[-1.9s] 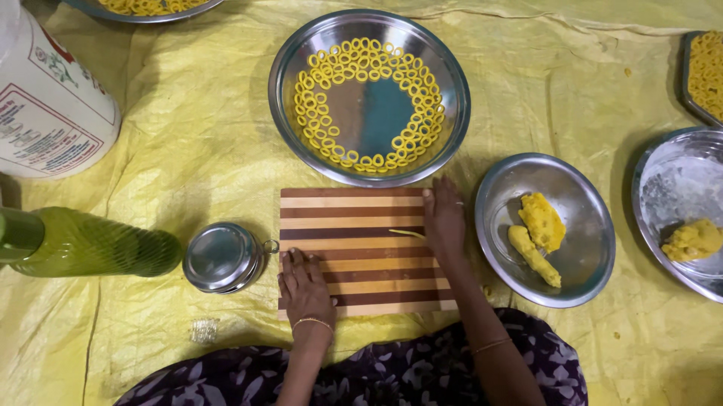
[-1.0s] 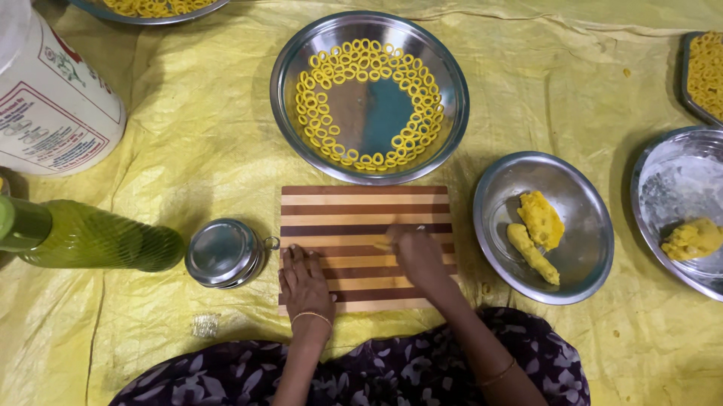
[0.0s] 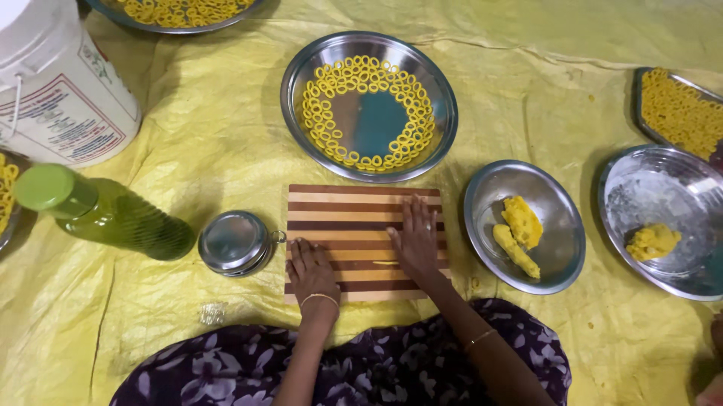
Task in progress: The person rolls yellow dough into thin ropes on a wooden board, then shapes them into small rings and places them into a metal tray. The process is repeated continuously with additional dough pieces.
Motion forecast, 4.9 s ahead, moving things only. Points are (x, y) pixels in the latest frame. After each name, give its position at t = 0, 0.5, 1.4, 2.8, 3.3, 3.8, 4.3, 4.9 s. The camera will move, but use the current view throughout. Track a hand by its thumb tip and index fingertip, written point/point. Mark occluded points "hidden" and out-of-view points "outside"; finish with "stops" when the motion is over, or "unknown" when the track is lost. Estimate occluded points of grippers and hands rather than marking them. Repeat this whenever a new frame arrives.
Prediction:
thin yellow dough rope (first): (390, 263) (390, 253) hidden (392, 260) (392, 293) (398, 289) (391, 302) (388, 297)
left hand: (331, 282)/(312, 242) (324, 278)/(313, 243) (330, 284)/(312, 244) (342, 290)/(333, 253) (361, 281)/(378, 285) (378, 310)/(383, 307) (374, 304)/(377, 293) (382, 302)/(384, 291)
right hand: (389, 227)/(407, 199) (396, 206)/(417, 185) (366, 227)/(383, 201) (419, 256)/(419, 247) (412, 294)/(404, 286) (414, 297)/(413, 285) (401, 311)/(397, 302) (403, 305)/(399, 294)

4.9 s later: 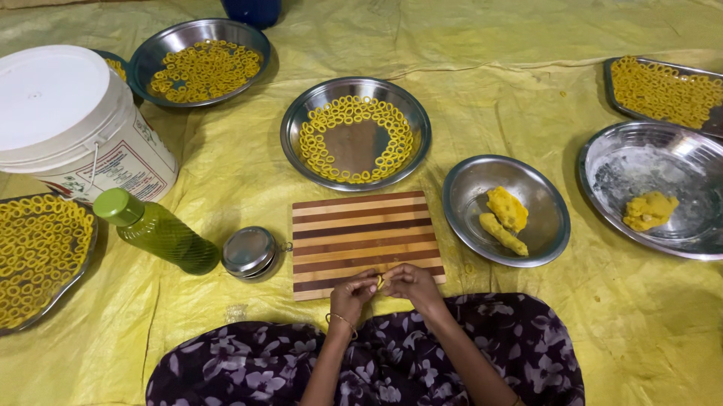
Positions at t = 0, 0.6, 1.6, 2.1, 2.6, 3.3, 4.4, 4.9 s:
thin yellow dough rope (first): (380, 281) (383, 281) (362, 277) (365, 273) (362, 277) (368, 289) (361, 176) hidden
left hand: (377, 288)/(378, 278) (377, 287)/(378, 279) (363, 279)/(363, 281) (356, 270)/(367, 277) (360, 271)/(365, 280) (365, 289)/(365, 281) (329, 254)/(331, 249) (330, 250)/(334, 248)
right hand: (391, 283)/(388, 276) (392, 280)/(389, 276) (398, 258)/(399, 249) (400, 261)/(399, 251) (401, 261)/(398, 251) (372, 291)/(362, 285) (369, 171)/(366, 180) (354, 162)/(345, 147)

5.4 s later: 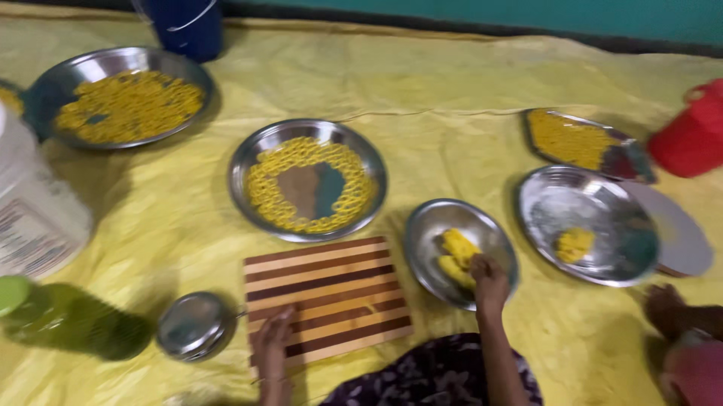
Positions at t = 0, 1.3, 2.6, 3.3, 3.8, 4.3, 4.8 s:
yellow dough log: (456, 272) (465, 269) (489, 280) (487, 266) stops
thin yellow dough rope (second): hidden hidden hidden (349, 315) (348, 311) (363, 295) (361, 296)
left hand: (281, 316)/(287, 313) (283, 331)/(286, 327) (281, 326)/(285, 320) (283, 313)/(288, 311) (294, 337)/(266, 297) (290, 339)/(272, 301) (298, 337)/(274, 300)
right hand: (477, 263)/(475, 254) (486, 279)/(490, 273) (528, 276)/(522, 265) (350, 311)/(348, 305) (340, 268)/(350, 244) (354, 251)/(367, 229) (341, 264)/(352, 239)

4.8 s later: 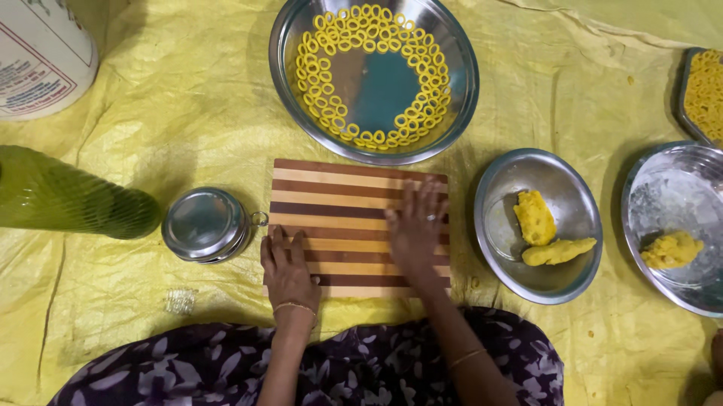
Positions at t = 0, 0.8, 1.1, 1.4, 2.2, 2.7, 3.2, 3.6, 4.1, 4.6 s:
right hand: (389, 209)/(411, 180) (407, 204)/(426, 176) (377, 218)/(397, 187) (360, 226)/(378, 195) (365, 224)/(384, 194) (393, 211)/(411, 183) (403, 205)/(428, 177) (339, 253)/(345, 220) (389, 215)/(408, 184) (411, 203)/(433, 174)

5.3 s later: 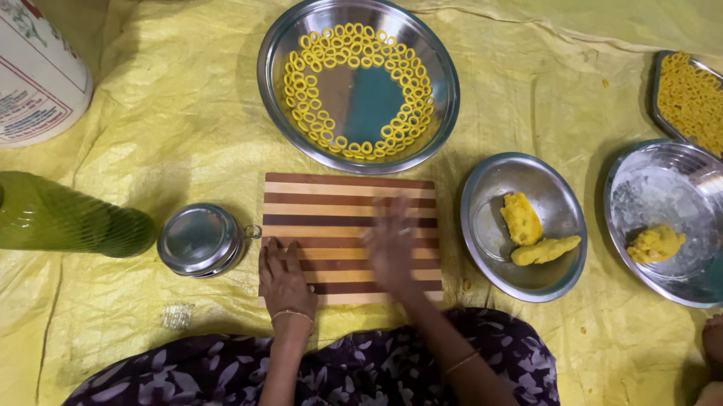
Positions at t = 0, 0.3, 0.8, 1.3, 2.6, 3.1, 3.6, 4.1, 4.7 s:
right hand: (366, 228)/(379, 196) (344, 244)/(356, 208) (357, 242)/(372, 209) (391, 216)/(412, 187) (351, 239)/(363, 205) (403, 220)/(422, 193) (383, 232)/(402, 200) (387, 226)/(404, 196) (407, 197)/(427, 177)

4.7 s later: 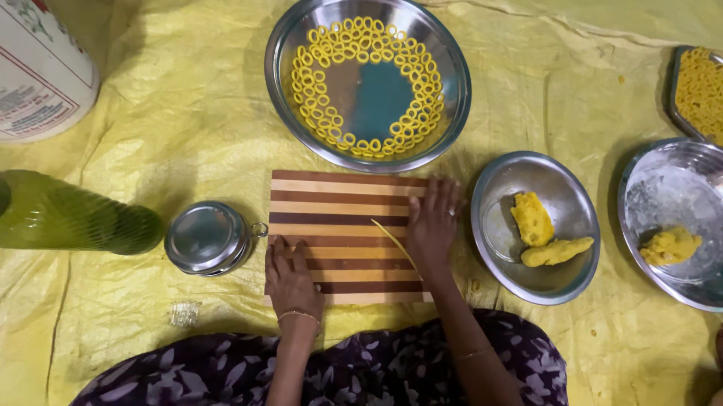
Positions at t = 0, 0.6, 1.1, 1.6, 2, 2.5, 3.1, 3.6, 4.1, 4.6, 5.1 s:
thin yellow dough rope (second): (398, 245) (374, 233) (397, 234) (389, 244) (395, 253) (385, 291) (368, 296) (373, 291) (367, 292) (373, 295) (376, 298)
left hand: (322, 292)/(298, 242) (314, 291)/(299, 240) (317, 287)/(299, 239) (316, 293)/(297, 245) (315, 287)/(325, 261) (360, 291)/(372, 300) (349, 295)/(358, 296) (351, 303)/(356, 298) (354, 297)/(356, 284) (363, 301)/(365, 289) (369, 307)/(373, 293)
right hand: (418, 197)/(439, 177) (375, 212)/(396, 181) (407, 196)/(430, 172) (403, 214)/(412, 197) (414, 279)/(422, 274) (373, 331)/(370, 319) (389, 305)/(390, 293) (397, 295)/(392, 285) (379, 310)/(377, 300) (381, 306)/(380, 293) (385, 302)/(385, 291)

